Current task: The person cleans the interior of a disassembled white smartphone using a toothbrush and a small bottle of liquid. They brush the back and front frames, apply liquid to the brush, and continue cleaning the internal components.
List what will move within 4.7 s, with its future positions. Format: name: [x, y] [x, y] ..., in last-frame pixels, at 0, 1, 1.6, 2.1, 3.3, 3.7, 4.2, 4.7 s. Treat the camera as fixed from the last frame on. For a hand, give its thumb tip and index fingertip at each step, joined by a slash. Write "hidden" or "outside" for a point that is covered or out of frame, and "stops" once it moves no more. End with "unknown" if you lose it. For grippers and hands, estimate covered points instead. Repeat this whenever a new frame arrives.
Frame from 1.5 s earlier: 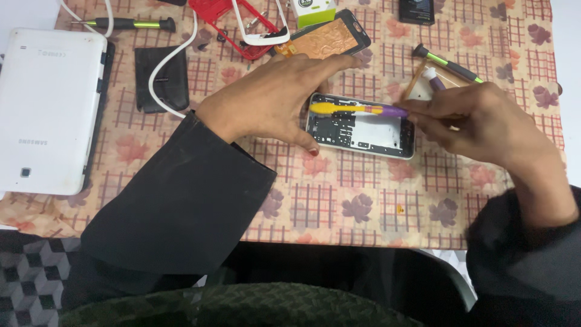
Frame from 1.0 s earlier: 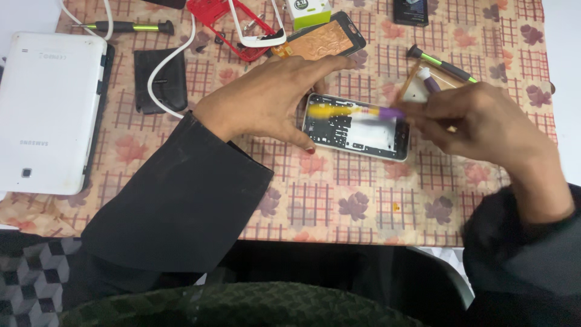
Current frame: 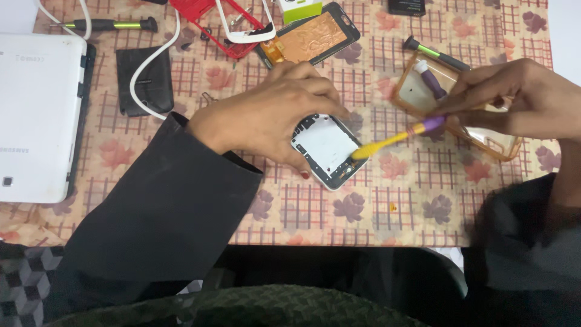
disassembled white smartphone: [318, 143] [329, 143] [327, 143] [330, 144] [332, 130] [334, 130] [338, 124] [343, 128]
yellow and purple toothbrush: [430, 124] [406, 141] [433, 108] [411, 135] [385, 114] [383, 106] [398, 86] [377, 82]
left hand: [299, 183]/[347, 118] [312, 184]/[350, 128] [312, 181]/[349, 124] [316, 180]/[351, 124] [304, 163]/[316, 93] [286, 154]/[307, 93] [299, 142]/[302, 87] [318, 146]/[331, 120]
right hand: [466, 123]/[444, 119] [441, 135]/[427, 132] [465, 106]/[445, 94] [445, 131]/[430, 121] [422, 121]/[412, 118] [414, 115]/[409, 111] [420, 90]/[409, 69] [400, 97]/[391, 81]

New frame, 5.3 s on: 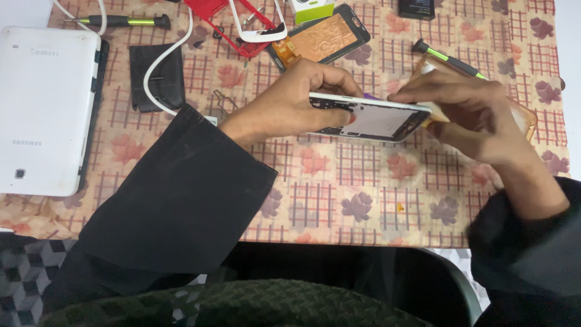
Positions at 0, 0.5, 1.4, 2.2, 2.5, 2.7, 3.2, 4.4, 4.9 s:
disassembled white smartphone: [366, 118] [365, 134] [374, 126] [372, 109] [380, 94] [378, 99] [386, 105] [355, 146] [354, 146]
yellow and purple toothbrush: [370, 96] [370, 96] [370, 96] [370, 96] [370, 96] [370, 96] [370, 96] [447, 69] [438, 97]
left hand: [352, 122]/[360, 106] [368, 106]/[362, 123] [368, 127]/[369, 105] [364, 106]/[366, 63] [368, 98]/[362, 83] [369, 101]/[362, 83] [372, 106]/[367, 89] [345, 69]/[361, 54] [313, 38]/[324, 46]
right hand: [428, 130]/[400, 103] [403, 153]/[395, 141] [385, 139]/[392, 121] [392, 126]/[396, 112] [412, 106]/[420, 74] [404, 113]/[409, 88] [402, 116]/[427, 94] [456, 79]/[455, 72] [456, 96]/[457, 92]

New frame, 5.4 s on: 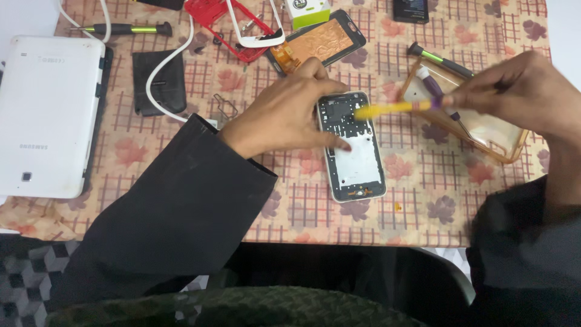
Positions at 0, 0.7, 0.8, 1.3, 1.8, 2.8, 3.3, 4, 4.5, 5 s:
disassembled white smartphone: [351, 147] [352, 150] [351, 149] [353, 150] [353, 151] [360, 155] [359, 155] [358, 155] [365, 155] [364, 156]
yellow and purple toothbrush: [436, 104] [410, 97] [405, 122] [408, 168] [429, 163] [422, 141] [436, 120] [440, 112] [450, 90] [436, 118]
left hand: [336, 152]/[334, 94] [340, 161]/[363, 65] [338, 150]/[356, 67] [333, 99]/[342, 87] [336, 99]/[345, 88] [333, 221]/[390, 109] [331, 216]/[388, 107] [329, 221]/[384, 102] [333, 214]/[377, 87] [334, 216]/[379, 91]
right hand: [456, 104]/[456, 103] [434, 102]/[445, 95] [420, 133]/[424, 131] [428, 159]/[426, 150] [441, 159]/[437, 149] [418, 114]/[424, 115] [439, 91]/[450, 96] [455, 73]/[467, 85] [479, 64]/[494, 73] [461, 117]/[451, 103]

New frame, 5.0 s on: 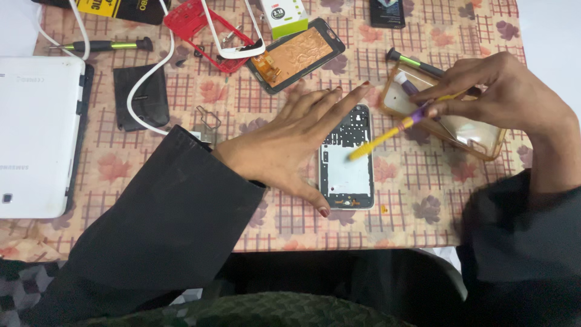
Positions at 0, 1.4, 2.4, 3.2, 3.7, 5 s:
disassembled white smartphone: [347, 157] [347, 151] [349, 150] [349, 149] [347, 145] [338, 171]
yellow and purple toothbrush: [416, 117] [399, 151] [411, 112] [437, 88] [438, 64] [406, 129]
left hand: [322, 218]/[357, 94] [326, 218]/[351, 81] [331, 216]/[355, 87] [335, 209]/[363, 101] [328, 209]/[347, 106] [316, 121]/[343, 118]
right hand: [438, 115]/[428, 102] [416, 152]/[402, 144] [438, 118]/[433, 109] [456, 87]/[452, 84] [459, 68]/[458, 67] [434, 121]/[421, 118]

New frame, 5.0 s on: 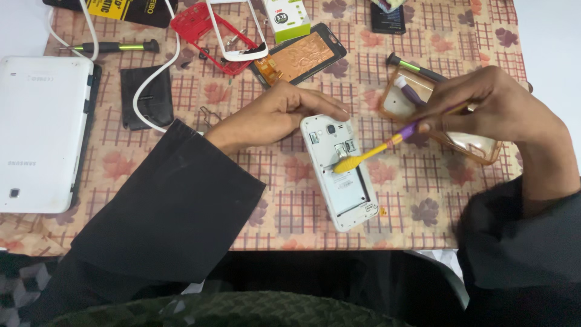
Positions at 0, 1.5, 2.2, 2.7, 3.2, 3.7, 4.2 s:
disassembled white smartphone: [340, 173] [338, 174] [340, 173] [344, 161] [334, 160] [346, 164] [345, 165]
yellow and purple toothbrush: [408, 132] [404, 171] [409, 172] [439, 31] [359, 116] stops
purple and white screwdriver: [418, 102] [418, 102] [418, 102] [418, 102] [418, 102] [416, 101] [443, 73]
left hand: [319, 122]/[345, 120] [335, 143]/[353, 117] [336, 144]/[353, 116] [337, 133]/[361, 95] [307, 128]/[329, 125] [300, 124]/[325, 130] [324, 136]/[320, 115]
right hand: [436, 124]/[423, 121] [438, 158]/[418, 165] [441, 163]/[428, 163] [478, 53]/[462, 39] [398, 145]/[386, 138] [415, 103]/[434, 83] [455, 63]/[495, 26]

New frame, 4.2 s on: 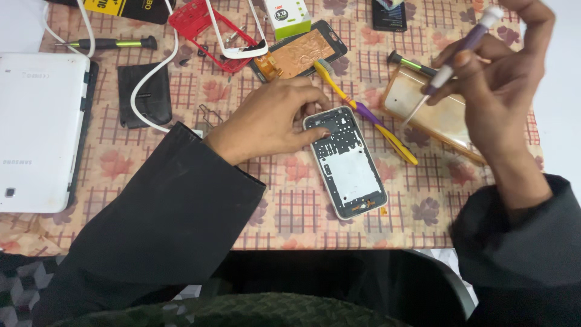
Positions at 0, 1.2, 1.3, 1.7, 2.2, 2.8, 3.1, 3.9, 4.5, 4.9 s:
disassembled white smartphone: [346, 163] [358, 185] [359, 184] [360, 186] [359, 185] [356, 184] [353, 182] [327, 137] stops
purple and white screwdriver: [448, 70] [363, 139] [390, 105] [382, 101] [352, 107] [314, 168] [362, 98] [347, 148] [341, 164] [327, 212]
left hand: [325, 134]/[320, 112] [340, 154]/[345, 125] [340, 156]/[344, 128] [328, 184]/[353, 130] [324, 182]/[336, 132] [318, 176]/[346, 132] [334, 178]/[342, 126] [311, 93]/[313, 81] [315, 95]/[313, 82] [324, 104]/[322, 92]
right hand: [458, 60]/[500, 22] [372, 131]/[379, 132] [391, 110]/[430, 82] [391, 95]/[445, 61] [364, 109]/[401, 79] [322, 167]/[324, 163] [380, 90]/[424, 56] [365, 140]/[400, 109] [361, 165]/[396, 143] [335, 219]/[329, 199]

